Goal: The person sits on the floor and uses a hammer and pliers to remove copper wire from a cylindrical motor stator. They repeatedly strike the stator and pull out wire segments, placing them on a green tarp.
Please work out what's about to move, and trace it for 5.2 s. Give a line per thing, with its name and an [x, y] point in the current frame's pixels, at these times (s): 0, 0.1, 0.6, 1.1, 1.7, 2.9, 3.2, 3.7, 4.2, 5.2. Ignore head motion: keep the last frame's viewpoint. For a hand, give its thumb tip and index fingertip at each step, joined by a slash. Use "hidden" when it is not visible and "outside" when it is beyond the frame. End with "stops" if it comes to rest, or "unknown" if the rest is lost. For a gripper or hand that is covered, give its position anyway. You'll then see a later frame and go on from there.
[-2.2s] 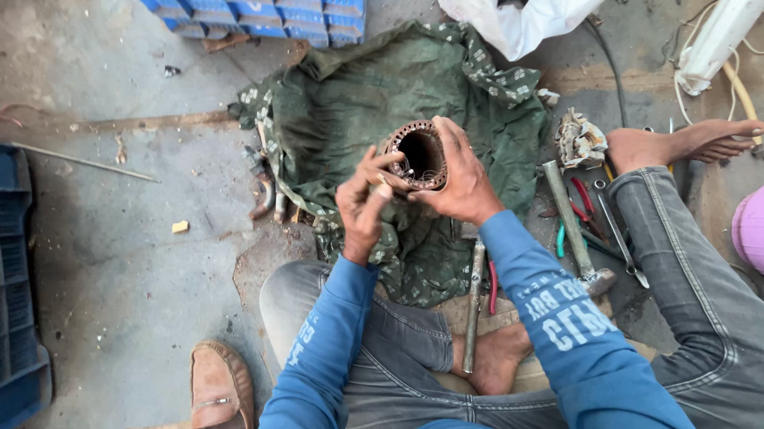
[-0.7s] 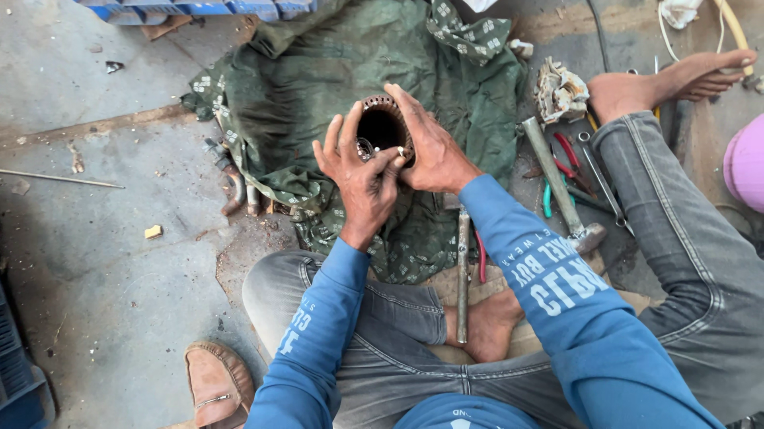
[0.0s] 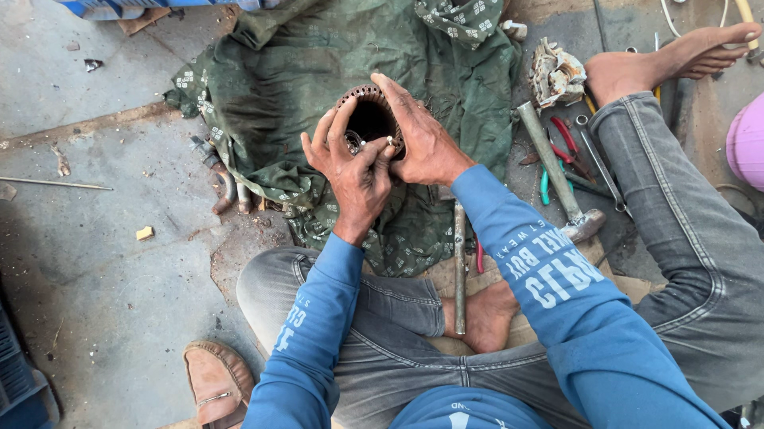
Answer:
rusty slotted motor stator ring: [369, 122] [370, 122] [372, 122] [366, 128] [357, 127] [359, 128] [358, 126] [356, 128] stops
small hammer with thin metal handle: [460, 260] [460, 260] [460, 260] [468, 247] [457, 195] [456, 193] [458, 199] [466, 205] [463, 209] [435, 215]
left hand: [395, 146]/[391, 146] [395, 146]/[391, 146] [394, 148]/[392, 143] [391, 158]/[389, 151] [385, 157]/[385, 150] [386, 164]/[385, 155] [384, 164]/[385, 155] [382, 170]/[371, 123] [383, 168]/[364, 122] [381, 170]/[325, 124]
right hand: [375, 155]/[366, 57] [375, 151]/[366, 54] [441, 211]/[475, 191] [444, 229]/[450, 231] [436, 223]/[430, 170] [439, 230]/[437, 176] [443, 238]/[441, 183] [445, 238]/[454, 195] [443, 242]/[449, 201] [426, 233]/[420, 188]

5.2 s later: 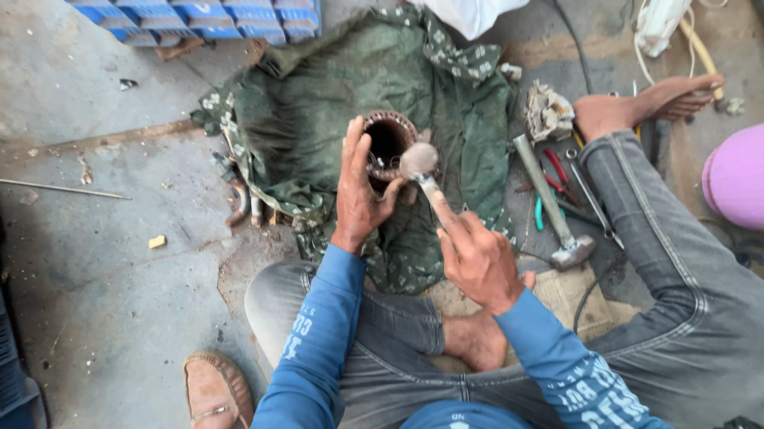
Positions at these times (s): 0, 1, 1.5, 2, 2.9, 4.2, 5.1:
rusty slotted motor stator ring: [386, 144] [384, 145] [384, 144] [329, 156] [314, 158] [306, 154] [303, 152]
small hammer with thin metal handle: [449, 219] [452, 244] [469, 287] [440, 301] [449, 304] stops
short thin metal punch rod: hidden hidden hidden [272, 159] [260, 165] [256, 164] [249, 170]
left hand: [403, 179]/[365, 134] [400, 180]/[367, 134] [406, 177]/[358, 105] [287, 173]/[335, 118] [274, 190]/[326, 123] [290, 178]/[298, 115] [278, 176]/[286, 122]
right hand: [445, 230]/[442, 189] [438, 240]/[446, 202] [454, 261]/[455, 238] [416, 279]/[419, 262] [323, 176]/[329, 167] [319, 176]/[318, 171] [315, 176]/[319, 176]

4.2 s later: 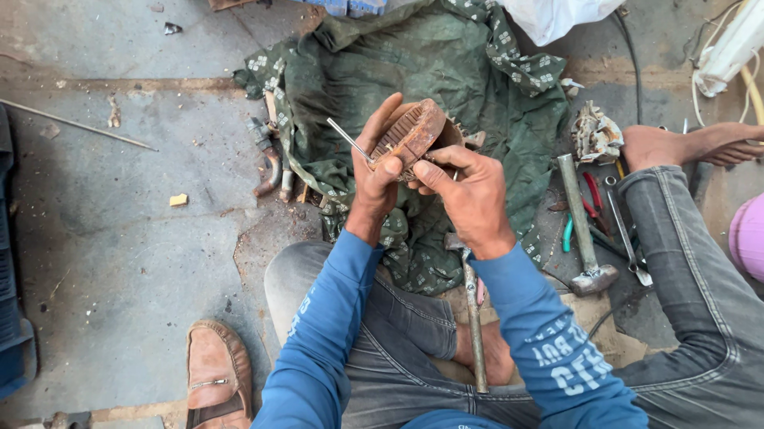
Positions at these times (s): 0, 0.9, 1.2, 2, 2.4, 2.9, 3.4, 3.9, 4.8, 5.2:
rusty slotted motor stator ring: [407, 139] [401, 136] [389, 131] [423, 126] [434, 136] [448, 145] [466, 157] [458, 153] [447, 157] [450, 156]
pliers with red and pink handles: [481, 290] [481, 290] [481, 290] [481, 290] [481, 290] [579, 268] [616, 283] [573, 269] [624, 240] [575, 257]
short thin metal punch rod: [351, 141] [341, 146] [331, 147] [369, 152] [386, 168] [406, 182] [415, 194] [402, 185] [387, 174] [393, 183]
left hand: [396, 163]/[398, 95] [381, 158]/[381, 100] [374, 153]/[368, 99] [415, 158]/[416, 96] [418, 156]/[441, 108] [449, 178]/[449, 112] [479, 205]/[451, 108] [464, 201]/[437, 104] [446, 196]/[421, 108] [452, 199]/[424, 108]
right hand: [419, 166]/[416, 160] [419, 165]/[418, 166] [412, 162]/[411, 158] [451, 146]/[441, 141] [562, 210]/[560, 202] [539, 264]/[543, 254] [575, 327]/[532, 262] [538, 304]/[526, 270] [577, 272]/[561, 237] [531, 290]/[530, 260]

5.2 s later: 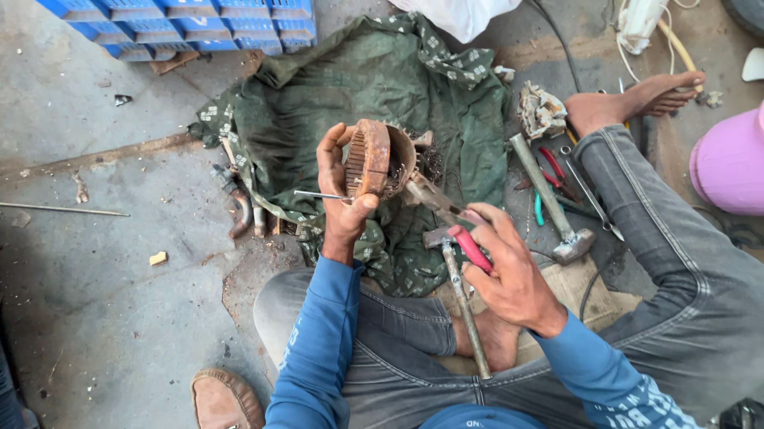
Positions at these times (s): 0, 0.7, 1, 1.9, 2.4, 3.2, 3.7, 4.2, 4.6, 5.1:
rusty slotted motor stator ring: [368, 161] [367, 168] [376, 169] [388, 164] [399, 170] [396, 173] [386, 174] [383, 179] [376, 180] [380, 185]
pliers with red and pink handles: [454, 223] [448, 218] [447, 225] [471, 193] [464, 193] [452, 213] [433, 228] [452, 205] [449, 205] [435, 217]
short thin metal punch rod: [322, 195] [331, 215] [336, 213] [333, 184] [345, 177] [343, 168] [330, 180] [332, 179] [326, 179] [322, 181]
left hand: [372, 198]/[339, 123] [398, 211]/[339, 132] [398, 210]/[346, 135] [384, 201]/[359, 128] [392, 199]/[381, 138] [384, 185]/[378, 152] [360, 190]/[366, 162] [377, 197]/[360, 163] [370, 196]/[355, 168] [343, 198]/[364, 170]
right hand: [471, 265]/[463, 238] [460, 265]/[457, 230] [448, 250]/[459, 236] [521, 218]/[496, 195] [499, 204]/[498, 183] [486, 220]/[475, 197] [445, 237]/[441, 216] [493, 214]/[461, 181] [487, 226]/[466, 194] [446, 216]/[432, 191]

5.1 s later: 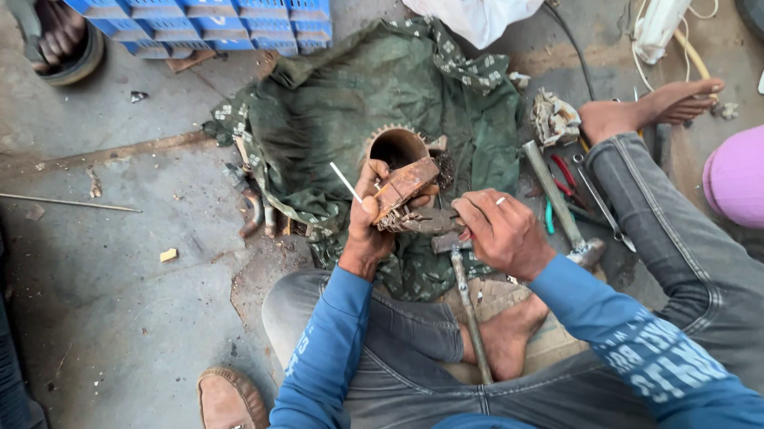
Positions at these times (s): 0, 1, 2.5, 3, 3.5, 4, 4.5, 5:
rusty slotted motor stator ring: [405, 191] [401, 168] [400, 173] [414, 172] [419, 168] [414, 181] [406, 192] [412, 200]
pliers with red and pink handles: [451, 223] [444, 254] [463, 252] [476, 251] [480, 246] [504, 240] [452, 205] [507, 242]
short thin metal punch rod: [347, 185] [356, 200] [362, 213] [381, 215] [377, 197] [359, 187] [351, 192] [356, 193]
left hand: [370, 203]/[388, 175] [407, 214]/[376, 158] [420, 211]/[375, 165] [445, 213]/[383, 133] [441, 207]/[401, 133] [377, 182]/[426, 162] [355, 178]/[420, 168] [358, 183]/[419, 173]
right hand: [469, 223]/[457, 198] [457, 279]/[416, 257] [455, 285]/[445, 259] [475, 282]/[463, 255] [481, 286]/[469, 268] [488, 242]/[495, 204] [478, 218]/[479, 190] [488, 210]/[512, 202]

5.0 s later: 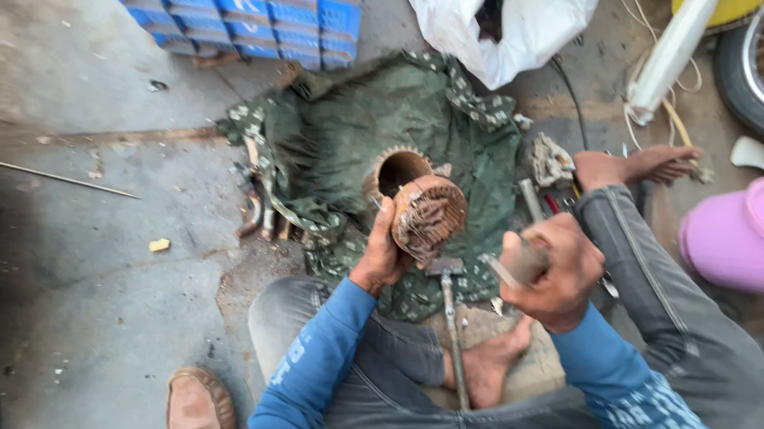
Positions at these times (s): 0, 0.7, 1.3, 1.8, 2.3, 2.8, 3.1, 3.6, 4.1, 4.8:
rusty slotted motor stator ring: [427, 216] [423, 217] [415, 211] [421, 206] [430, 209] [438, 211] [439, 212] [433, 206] [416, 233] [405, 255]
pliers with red and pink handles: [521, 262] [513, 275] [483, 250] [465, 285] [465, 275] [463, 269] [461, 270] [449, 266] [456, 290] [441, 298]
short thin metal punch rod: [375, 203] [369, 212] [363, 222] [399, 241] [414, 250] [411, 238] [409, 232] [406, 238] [399, 287] [387, 306]
left hand: [380, 193]/[436, 191] [377, 190]/[441, 196] [403, 241]/[417, 176] [438, 238]/[399, 163] [445, 246]/[412, 169] [447, 253]/[421, 171] [446, 253]/[429, 171] [449, 240]/[411, 167] [395, 220]/[430, 191] [412, 228]/[398, 225]
right hand: [505, 231]/[530, 225] [482, 242]/[490, 216] [463, 278]/[462, 262] [483, 321]/[445, 294] [482, 298]/[444, 287] [473, 314]/[439, 297] [468, 315]/[437, 296] [443, 309]/[426, 283] [462, 339]/[449, 324] [434, 347]/[411, 315]

